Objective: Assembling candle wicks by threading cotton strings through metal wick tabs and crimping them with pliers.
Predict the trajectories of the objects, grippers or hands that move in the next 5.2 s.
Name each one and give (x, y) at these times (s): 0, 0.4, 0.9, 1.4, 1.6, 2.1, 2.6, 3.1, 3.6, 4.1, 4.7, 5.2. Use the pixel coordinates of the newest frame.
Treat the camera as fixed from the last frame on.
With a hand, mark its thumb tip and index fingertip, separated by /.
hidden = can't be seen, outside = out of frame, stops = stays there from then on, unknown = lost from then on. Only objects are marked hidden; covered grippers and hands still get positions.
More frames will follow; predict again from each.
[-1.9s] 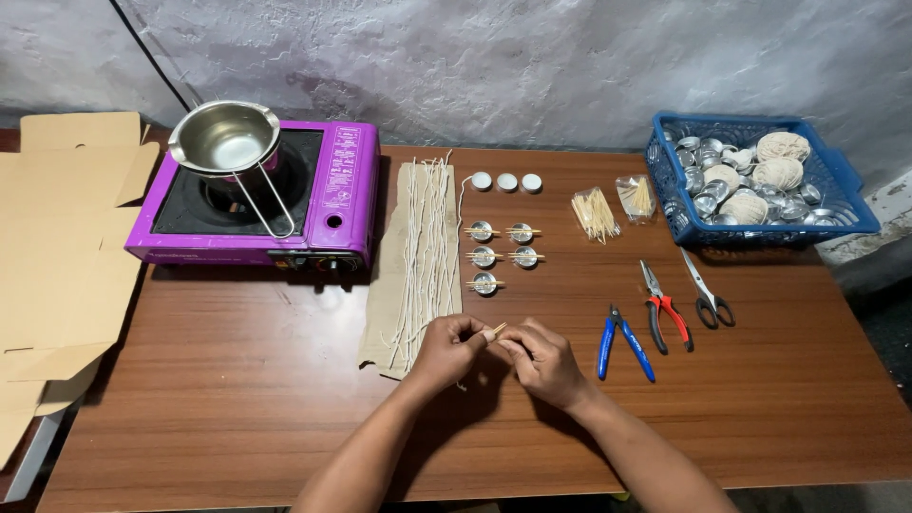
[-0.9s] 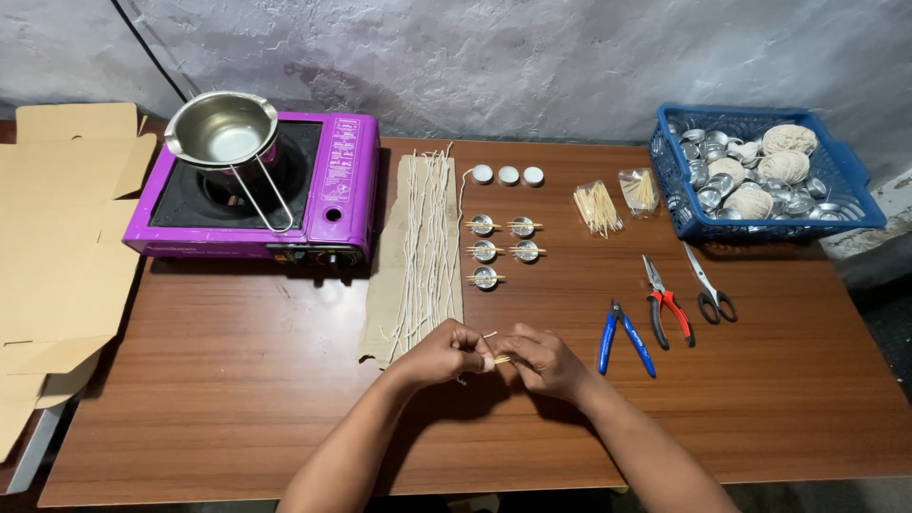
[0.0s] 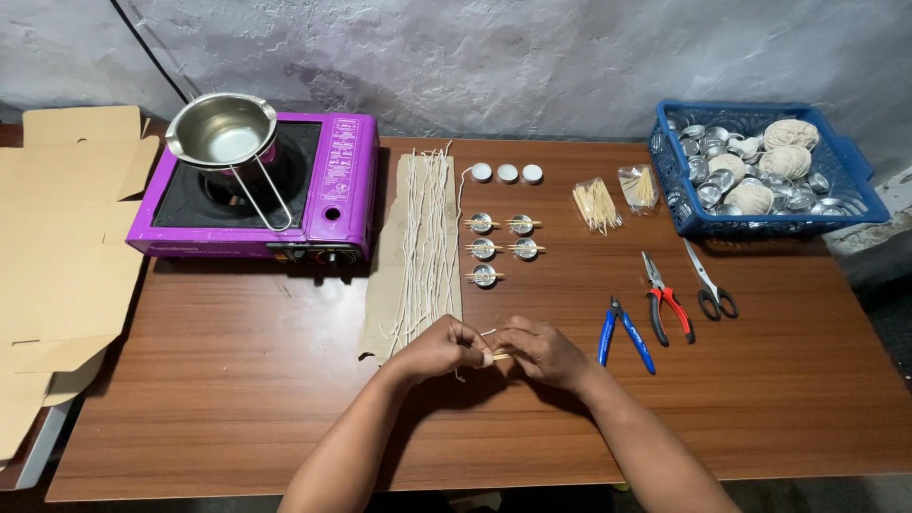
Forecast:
wooden toothpick wick holder: (499, 356) (495, 346) (484, 321) (488, 326) (490, 322) (477, 304) stops
blue-handled wire cutters: (620, 328) (620, 328) (620, 328) (620, 328) (620, 328) (620, 328) (607, 322) (585, 328) (510, 317) (502, 318) stops
left hand: (488, 368)/(491, 367) (489, 355)/(493, 355) (479, 329)/(482, 325) (486, 330)/(487, 325) (487, 327)/(489, 324) (471, 311)/(475, 306) (476, 312)/(479, 303) (473, 306)/(475, 295) (481, 308)/(483, 299) (485, 315)/(488, 305) stops
right hand: (498, 349)/(495, 346) (505, 342)/(498, 336) (577, 297)/(578, 290) (501, 330)/(501, 330) (501, 333)/(499, 332) (511, 329)/(512, 323) (586, 348)/(633, 318) (587, 364)/(611, 320) (526, 354)/(519, 300) (513, 353)/(512, 304) (513, 346)/(510, 308) (511, 343)/(511, 315)

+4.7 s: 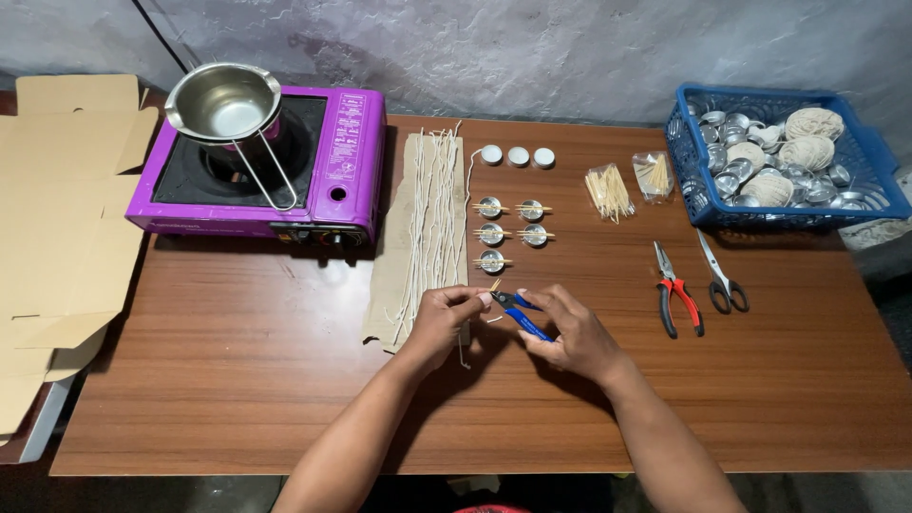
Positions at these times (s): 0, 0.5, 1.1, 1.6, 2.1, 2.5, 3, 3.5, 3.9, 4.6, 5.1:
wooden toothpick wick holder: (493, 288) (492, 288) (487, 284) (495, 290) (500, 297) (497, 298) (493, 296) (506, 316) (504, 327) (509, 319) (507, 315)
blue-handled wire cutters: (520, 311) (520, 313) (518, 309) (604, 288) stops
left hand: (499, 304)/(502, 292) (497, 308)/(501, 295) (484, 300)/(489, 289) (498, 309)/(499, 301) (502, 316)/(502, 308) (498, 316)/(500, 308) (495, 312)/(497, 306) (499, 331)/(504, 327) (501, 336)/(505, 335) (501, 327)/(502, 318) (499, 323)/(504, 322)
right hand: (524, 335)/(522, 297) (521, 332)/(523, 304) (516, 327)/(525, 296) (593, 302)/(608, 293) (587, 298)/(616, 284) (596, 269)/(607, 250) (599, 240)/(585, 227) (536, 323)/(527, 308) (517, 341)/(510, 334) (519, 325)/(516, 322) (515, 325)/(509, 319)

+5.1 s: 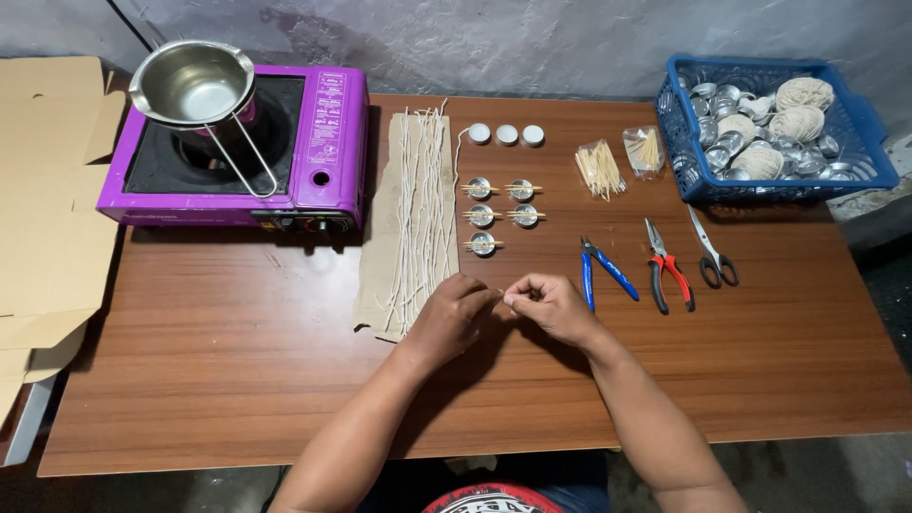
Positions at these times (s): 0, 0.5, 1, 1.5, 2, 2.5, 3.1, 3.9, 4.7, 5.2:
wooden toothpick wick holder: (500, 294) (490, 304) (493, 305) (488, 270) (483, 268) (484, 276) (492, 300) (491, 297) (489, 305) (493, 280)
red and black needle-nose pliers: (663, 261) (663, 261) (663, 261) (664, 261) (652, 243) (548, 298) (537, 306) (531, 304) (532, 309) (529, 295)
left hand: (492, 302)/(497, 301) (491, 310)/(490, 309) (491, 313)/(488, 309) (490, 282)/(488, 273) (481, 279)/(481, 276) (481, 283)/(485, 282) (488, 307)/(491, 305) (485, 304)/(488, 300) (484, 312)/(484, 311) (485, 287)/(484, 284)
right hand: (508, 303)/(502, 298) (502, 306)/(497, 304) (499, 307)/(497, 305) (638, 280)/(672, 280) (651, 267)/(642, 272) (549, 333)/(555, 316) (541, 331)/(547, 319) (535, 325)/(539, 318) (533, 319)/(541, 320) (530, 313)/(536, 310)

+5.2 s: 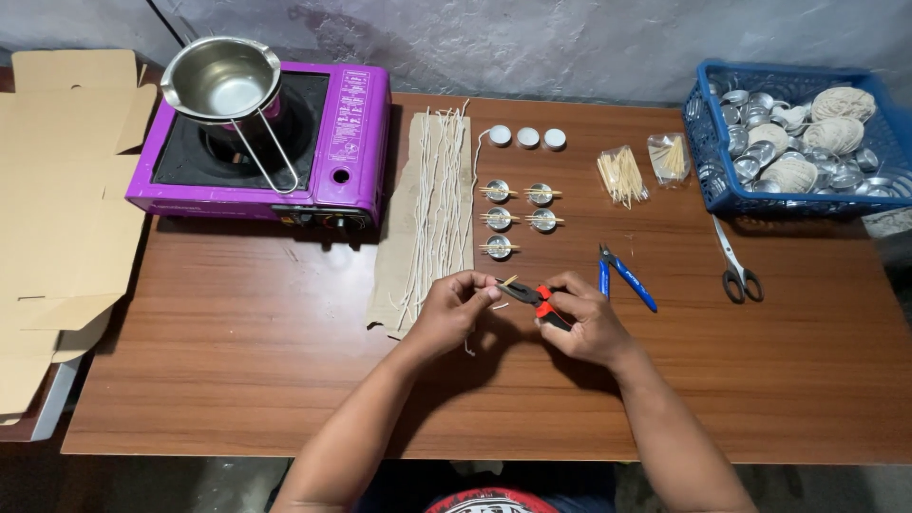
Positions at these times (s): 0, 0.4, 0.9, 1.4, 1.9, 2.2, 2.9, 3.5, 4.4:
right hand: (542, 319)/(548, 315) (536, 321)/(548, 324) (535, 324)/(548, 327) (527, 323)/(543, 322) (526, 332)/(541, 323) (521, 334)/(538, 326) (532, 326)/(553, 327) stops

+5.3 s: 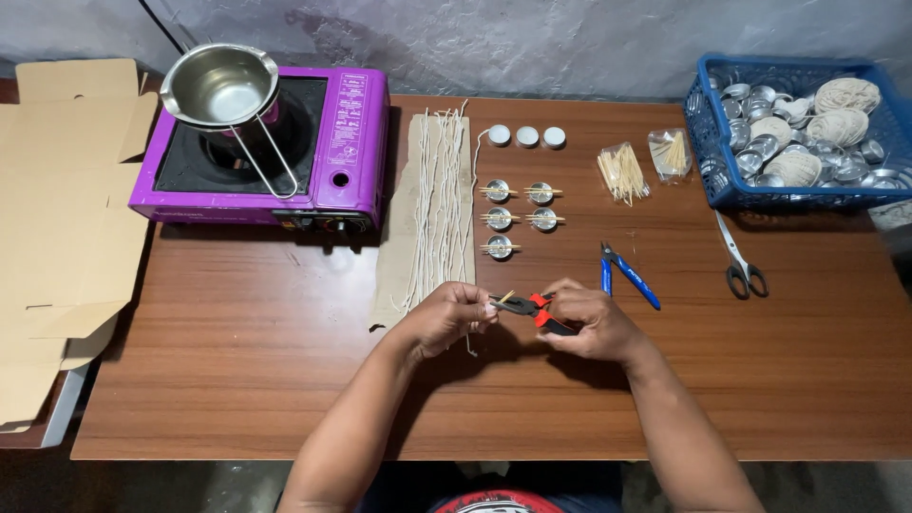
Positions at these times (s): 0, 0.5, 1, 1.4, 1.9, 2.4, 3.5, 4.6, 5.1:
wooden toothpick wick holder: (503, 299) (505, 298) (506, 284) (505, 286) (509, 300) (527, 292) (524, 310) (523, 325) (525, 315)
red and black needle-nose pliers: (539, 309) (554, 304) (693, 244) stops
short white cotton wick: (503, 306) (503, 306) (503, 306) (503, 306) (502, 305) (501, 305) (515, 303) (518, 322) (521, 313)
left hand: (498, 310)/(494, 313) (501, 307)/(500, 310) (501, 303)/(504, 285) (489, 295)/(490, 274) (499, 303)/(499, 275) (493, 305)/(488, 304) (511, 305)/(497, 288) (512, 328)/(491, 304) (516, 318)/(499, 296)
right hand: (537, 337)/(550, 335) (548, 336)/(569, 331) (673, 257)/(688, 275) (668, 244)/(683, 245) (522, 304)/(517, 298) (535, 307)/(533, 297) (533, 321)/(530, 316) (528, 334)/(527, 329) (532, 324)/(528, 320)

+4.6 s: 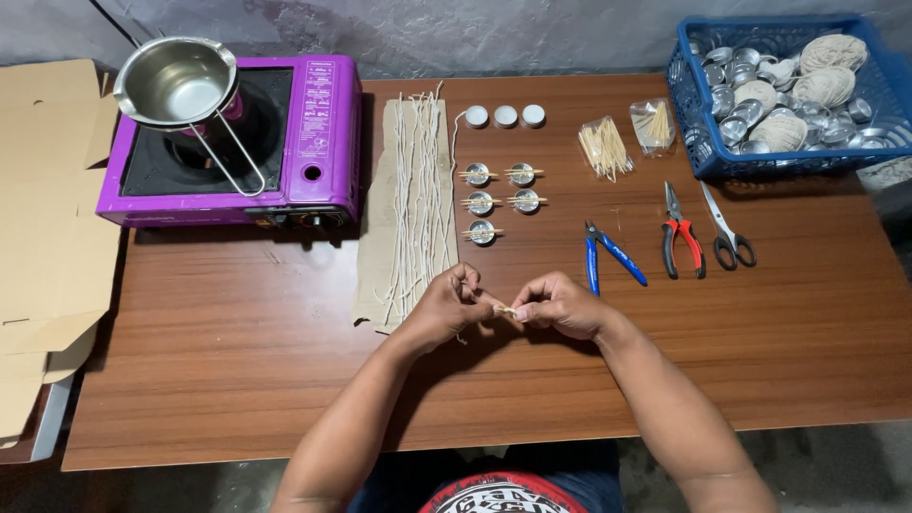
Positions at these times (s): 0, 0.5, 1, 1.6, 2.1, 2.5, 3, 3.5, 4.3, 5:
wooden toothpick wick holder: (509, 309) (510, 299) (510, 299) (507, 304) (510, 300) (510, 299) (508, 293) (503, 288) (507, 294) (492, 277)
short white cotton wick: (502, 308) (505, 298) (505, 300) (502, 304) (509, 302) (504, 301) (500, 296) (503, 290) (502, 295) (485, 279)
left hand: (497, 314)/(475, 290) (501, 303)/(482, 281) (501, 302)/(482, 278) (502, 307)/(483, 285) (500, 305)/(500, 298) (494, 302)/(495, 301) (493, 298)/(493, 296) (486, 289)/(487, 288) (493, 302)/(490, 304) (470, 282)/(472, 290)
right hand: (515, 318)/(514, 314) (518, 308)/(514, 304) (517, 308)/(515, 303) (516, 312)/(514, 309) (518, 308)/(514, 300) (518, 306)/(515, 298) (522, 297)/(520, 296) (525, 295)/(520, 293) (521, 299)/(516, 294) (733, 136)/(740, 133)

